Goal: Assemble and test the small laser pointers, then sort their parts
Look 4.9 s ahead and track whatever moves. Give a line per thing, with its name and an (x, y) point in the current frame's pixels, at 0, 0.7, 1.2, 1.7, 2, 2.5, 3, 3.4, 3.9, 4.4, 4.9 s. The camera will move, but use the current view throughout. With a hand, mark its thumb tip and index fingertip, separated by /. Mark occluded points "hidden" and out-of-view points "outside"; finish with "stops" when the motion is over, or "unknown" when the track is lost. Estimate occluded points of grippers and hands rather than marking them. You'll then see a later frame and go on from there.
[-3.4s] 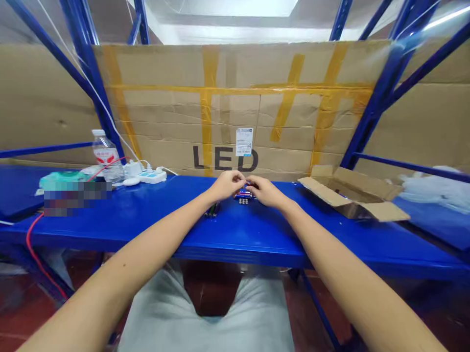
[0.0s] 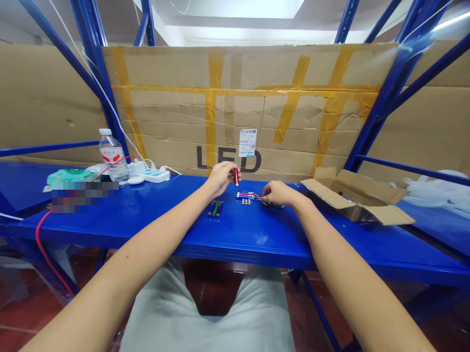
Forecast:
red laser pointer: (236, 176) (233, 180) (247, 184) (248, 182) (245, 179) (249, 183) (244, 180) (249, 184) stops
metal keychain clasp: hidden (258, 202) (256, 194) (255, 184) (253, 181) (254, 182) (258, 180) (257, 193) stops
left hand: (237, 166)/(235, 168) (241, 170)/(239, 173) (251, 185)/(251, 185) (249, 184)/(250, 184) (248, 183)/(249, 180) (248, 188)/(250, 187) (244, 182)/(246, 180) (251, 184)/(253, 184) (233, 156)/(247, 168) (228, 153)/(244, 166) (224, 154)/(244, 167)
right hand: (263, 200)/(265, 202) (260, 206)/(263, 205) (251, 186)/(256, 188) (253, 180)/(261, 183) (256, 182)/(258, 182) (255, 184)/(258, 187) (262, 177)/(263, 181) (251, 188)/(252, 193) (253, 188)/(250, 189) (253, 188)/(251, 190) (253, 189)/(253, 193)

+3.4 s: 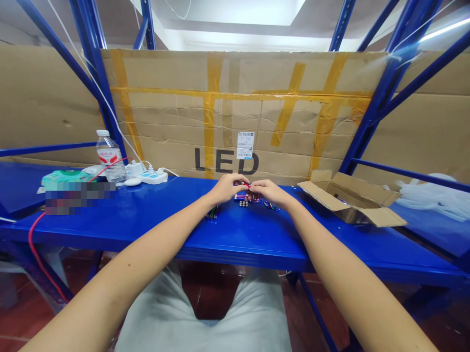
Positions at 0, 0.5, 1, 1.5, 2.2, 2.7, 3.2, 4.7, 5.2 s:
left hand: (248, 187)/(250, 186) (231, 158)/(244, 170) (226, 155)/(242, 169) (222, 157)/(241, 169) (223, 158)/(241, 169) stops

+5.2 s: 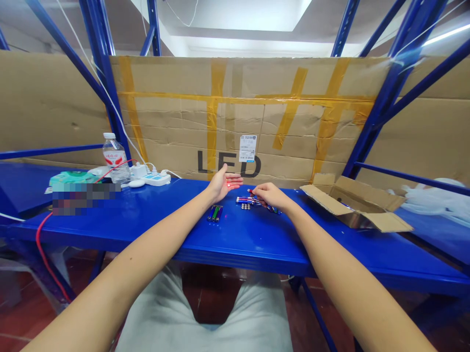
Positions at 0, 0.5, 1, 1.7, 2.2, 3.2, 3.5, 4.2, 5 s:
left hand: (225, 164)/(242, 174) (226, 164)/(241, 175) (225, 163)/(241, 176) (228, 163)/(240, 176) (248, 192)/(248, 191) (240, 189)/(238, 187) (240, 193)/(242, 192) (238, 195)/(241, 195) (243, 194)/(246, 196)
right hand: (251, 191)/(257, 198) (253, 190)/(254, 197) (253, 186)/(253, 193) (250, 192)/(257, 200) (250, 184)/(252, 193) (261, 189)/(256, 187) (263, 191)/(257, 191) (261, 196)/(256, 194) (261, 197)/(255, 195)

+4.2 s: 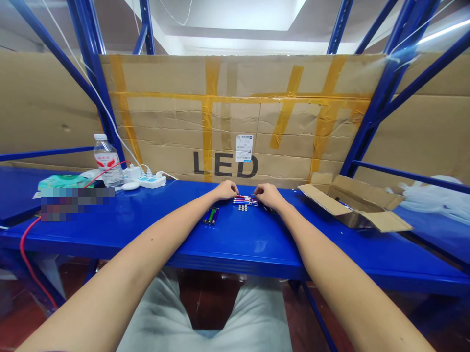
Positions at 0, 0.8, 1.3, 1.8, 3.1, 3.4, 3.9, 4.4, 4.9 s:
left hand: (235, 196)/(239, 196) (241, 195)/(244, 197) (247, 191)/(235, 199) (246, 186)/(243, 197) (217, 201)/(220, 203) (218, 207)/(219, 209) (219, 206)/(222, 208) (240, 216)/(238, 214) (241, 208)/(243, 209)
right hand: (259, 196)/(254, 195) (259, 197)/(253, 196) (258, 199)/(255, 199) (260, 196)/(256, 196) (232, 204)/(225, 208) (223, 212)/(214, 213) (219, 215)/(217, 219) (254, 196)/(257, 192) (256, 197)/(257, 193)

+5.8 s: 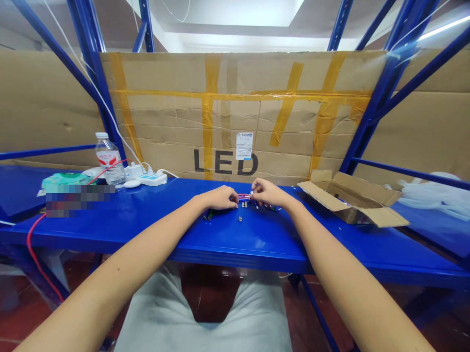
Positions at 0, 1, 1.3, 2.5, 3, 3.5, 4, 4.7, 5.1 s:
left hand: (236, 206)/(237, 207) (236, 206)/(237, 206) (248, 195)/(248, 195) (230, 207)/(232, 209) (246, 196)/(248, 197) (240, 206)/(238, 207) (236, 211)/(234, 211) (248, 199)/(251, 200) (249, 197)/(251, 199)
right hand: (252, 198)/(253, 190) (253, 207)/(250, 202) (253, 208)/(250, 204) (255, 212)/(250, 207) (250, 207)/(249, 204) (254, 211)/(250, 206) (252, 209)/(251, 205) (250, 206)/(251, 203) (250, 206)/(252, 203)

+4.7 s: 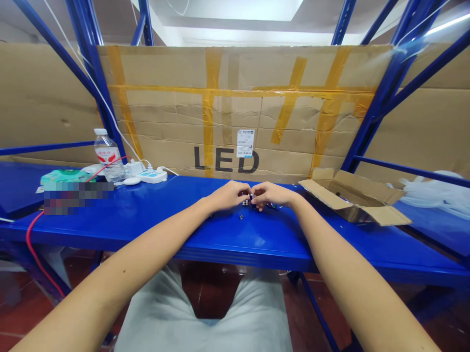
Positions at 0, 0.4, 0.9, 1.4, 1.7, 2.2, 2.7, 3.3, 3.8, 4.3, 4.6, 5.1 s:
blue laser pointer: (252, 197) (251, 196) (251, 195) (248, 192) (247, 188) (248, 187) (247, 188) (248, 188) (247, 187) stops
small silver end cap: (241, 217) (241, 217) (241, 215) (242, 189) (242, 186) (243, 185) (242, 186) (242, 185) (242, 184) (242, 184) hidden hidden
left hand: (249, 197)/(252, 198) (250, 195)/(252, 197) (241, 215)/(242, 213) (242, 191)/(243, 192) (242, 190)/(242, 190) (240, 187)/(241, 189) (242, 188)/(241, 190) (242, 188)/(242, 189) (242, 187)/(242, 188) (243, 187)/(242, 188) (243, 188)/(243, 189) (245, 187)/(248, 182)
right hand: (251, 204)/(252, 201) (251, 204)/(253, 200) (253, 200)/(251, 198) (249, 199)/(246, 199) (245, 193)/(241, 195) (246, 190)/(249, 188) (243, 192)/(247, 187) (243, 192)/(245, 188) (243, 189)/(243, 188) (244, 187)/(245, 190) (246, 186)/(248, 195) (243, 181)/(246, 185)

